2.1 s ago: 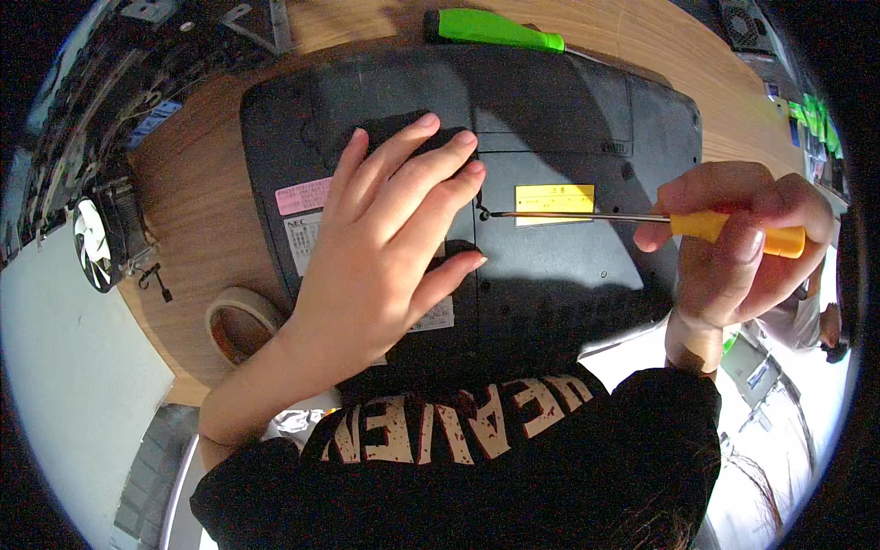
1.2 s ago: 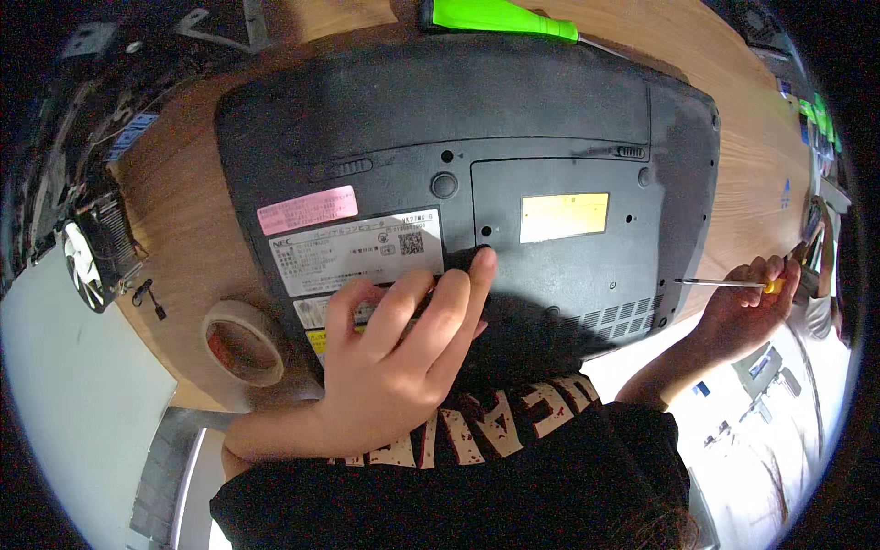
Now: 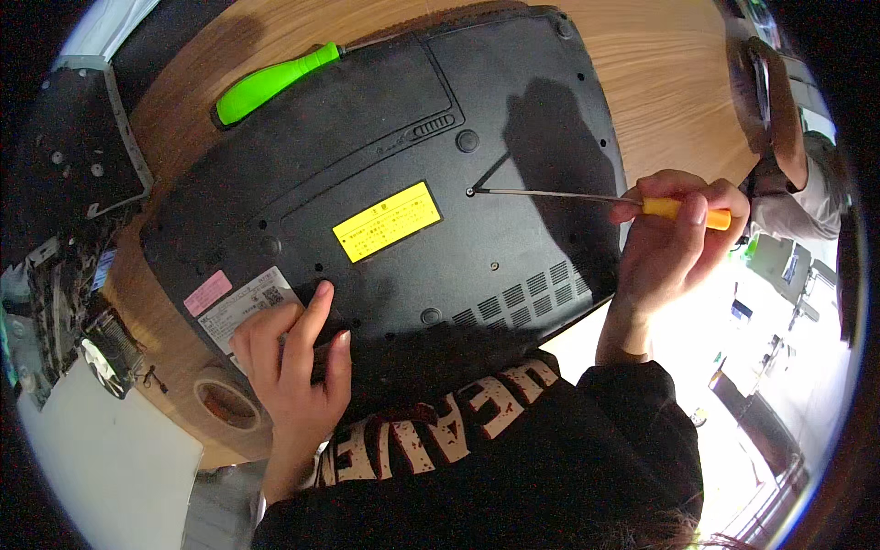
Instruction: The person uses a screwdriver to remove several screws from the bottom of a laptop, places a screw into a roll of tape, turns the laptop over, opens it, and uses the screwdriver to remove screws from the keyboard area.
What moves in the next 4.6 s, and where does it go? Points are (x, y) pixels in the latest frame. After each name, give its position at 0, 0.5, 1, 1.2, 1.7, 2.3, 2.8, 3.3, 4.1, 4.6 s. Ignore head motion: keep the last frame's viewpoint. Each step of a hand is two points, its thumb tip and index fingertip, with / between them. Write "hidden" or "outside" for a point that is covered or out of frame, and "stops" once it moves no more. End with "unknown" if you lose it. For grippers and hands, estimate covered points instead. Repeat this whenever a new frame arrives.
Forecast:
yellow and red screwdriver: (655, 206) (622, 288) (618, 236) (576, 271) (630, 175) (538, 173) (629, 219) (705, 218) (629, 212) (595, 232)
left hand: (340, 332)/(325, 290) (343, 333)/(326, 291) (350, 338)/(339, 297) (348, 338)/(340, 300) (324, 333)/(337, 306) (526, 206)/(518, 156) (444, 196)/(444, 170) (438, 182)/(453, 173) (443, 176)/(451, 170) (441, 180)/(446, 172)
right hand: (703, 195)/(705, 188) (606, 344)/(670, 305) (661, 261)/(745, 208) (556, 331)/(640, 291) (582, 169)/(659, 119) (624, 303)/(702, 231) (549, 293)/(599, 145) (765, 198)/(735, 162) (637, 218)/(650, 205) (521, 276)/(596, 231)

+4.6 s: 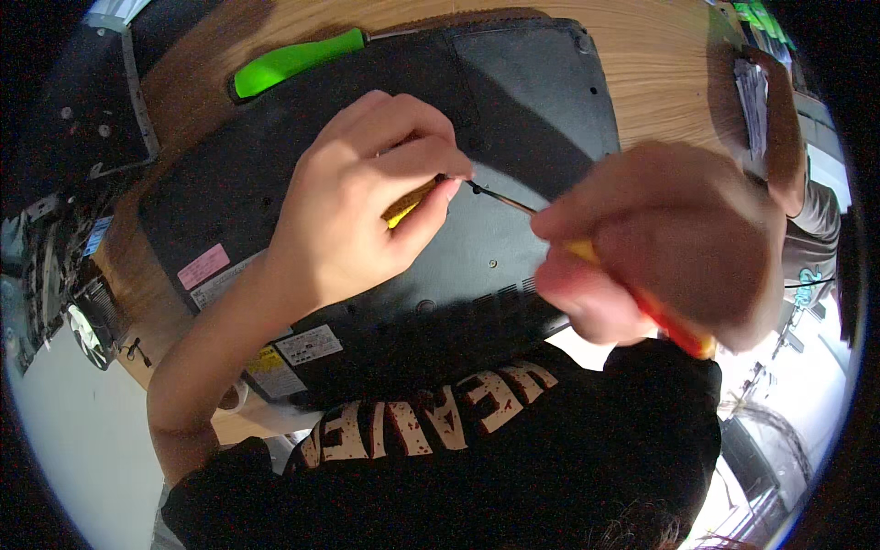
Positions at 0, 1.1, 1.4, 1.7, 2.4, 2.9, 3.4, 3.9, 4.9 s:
yellow and red screwdriver: (583, 250) (561, 376) (549, 241) (583, 295) (768, 194) (746, 120) (744, 127) (741, 145) (728, 125)
small black screw: hidden hidden hidden hidden hidden (613, 87) (596, 75) (586, 112) hidden
left hand: (441, 183)/(447, 175) (477, 182)/(500, 155) (495, 195)/(519, 160) (492, 196)/(515, 160) (420, 231)/(452, 200) (507, 164)/(539, 130) (520, 201)/(558, 141) (534, 205)/(548, 149) (509, 193)/(559, 128)
right hand: (509, 283)/(584, 249) (611, 405)/(707, 355) (574, 213)/(665, 204) (501, 312)/(518, 258) (798, 195)/(800, 183) (765, 101)/(777, 110) (761, 128)/(775, 121) (770, 135)/(778, 150) (756, 178)/(763, 116)

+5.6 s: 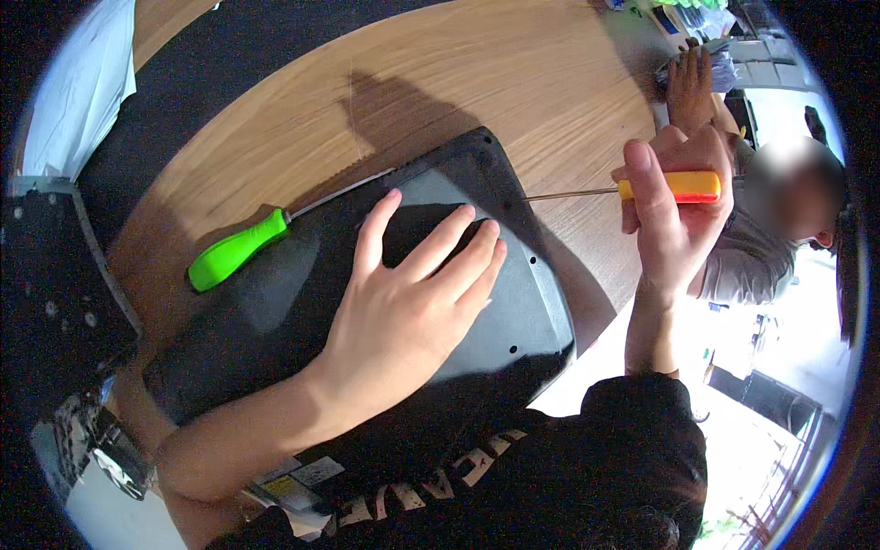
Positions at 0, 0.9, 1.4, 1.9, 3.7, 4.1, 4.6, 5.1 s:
yellow and red screwdriver: (630, 190) (625, 150) hidden hidden (607, 139) (591, 154) (571, 174) hidden
left hand: (471, 302)/(493, 252) (564, 169)/(558, 142) (561, 172)/(543, 155) (554, 169)/(541, 139) (538, 185)/(538, 176) (536, 194)/(532, 184) (526, 181)/(521, 175) (519, 177)/(522, 176)
right hand: (619, 149)/(653, 170) (635, 151)/(632, 97) (623, 126)/(674, 140) (635, 121)/(678, 135) (647, 203)/(655, 121) (602, 177)/(622, 158) (632, 230)/(639, 194) (613, 239)/(645, 199)

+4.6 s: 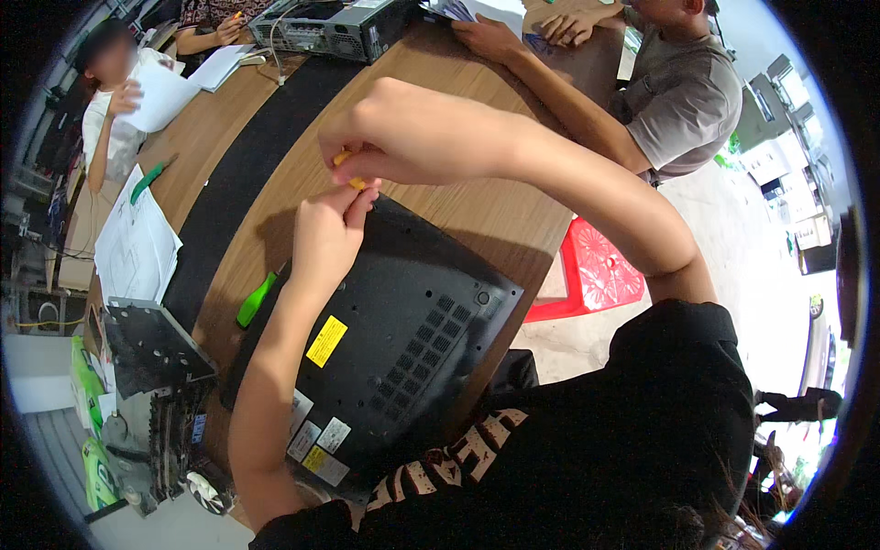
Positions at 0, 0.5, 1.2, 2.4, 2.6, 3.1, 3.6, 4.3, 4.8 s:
yellow and red screwdriver: (352, 176) hidden hidden (443, 101) (454, 220) (422, 307) (521, 222) (539, 153) (543, 159)
left hand: (367, 192)/(368, 191) (367, 193)/(375, 191) (365, 176)/(373, 189) (256, 506)/(249, 494) (286, 504)/(280, 500) (298, 481)/(292, 480) (283, 475)/(277, 475) (318, 251)/(313, 241) (340, 186)/(337, 181)
right hand: (335, 183)/(347, 163) (362, 189)/(357, 160) (332, 172)/(328, 159) (453, 63)/(421, 62) (492, 159)/(446, 191) (422, 295)/(400, 268) (576, 165)/(529, 187) (551, 112)/(533, 133) (551, 116)/(541, 140)

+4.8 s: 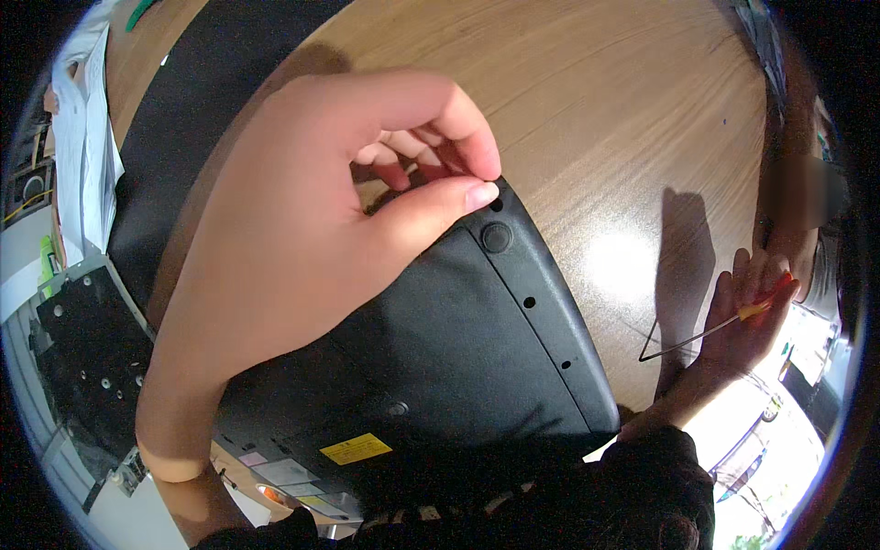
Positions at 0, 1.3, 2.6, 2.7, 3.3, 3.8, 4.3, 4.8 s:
yellow and red screwdriver: (751, 311) (734, 527) outside outside outside outside stops
left hand: (463, 185)/(462, 170) outside outside outside outside outside outside outside

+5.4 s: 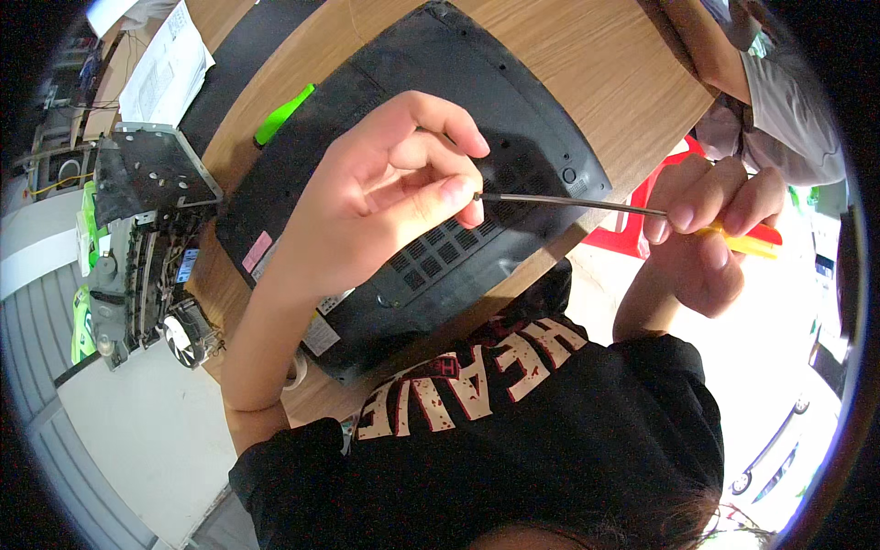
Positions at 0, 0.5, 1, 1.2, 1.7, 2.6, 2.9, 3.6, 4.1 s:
yellow and red screwdriver: (710, 231) (670, 232) (654, 193) (655, 184) outside outside outside outside outside
small black screw: (477, 197) (478, 201) (474, 184) (478, 176) outside hidden hidden hidden hidden
left hand: (461, 185)/(468, 143) (465, 189)/(471, 153) (457, 174)/(471, 152) (455, 164)/(473, 142) (393, 61)/(401, 45) (427, 50)/(437, 28) (426, 51)/(435, 29) outside outside
right hand: (719, 258)/(736, 222) (720, 316)/(709, 262) (702, 219)/(705, 203) (698, 210)/(703, 194) outside outside outside outside outside

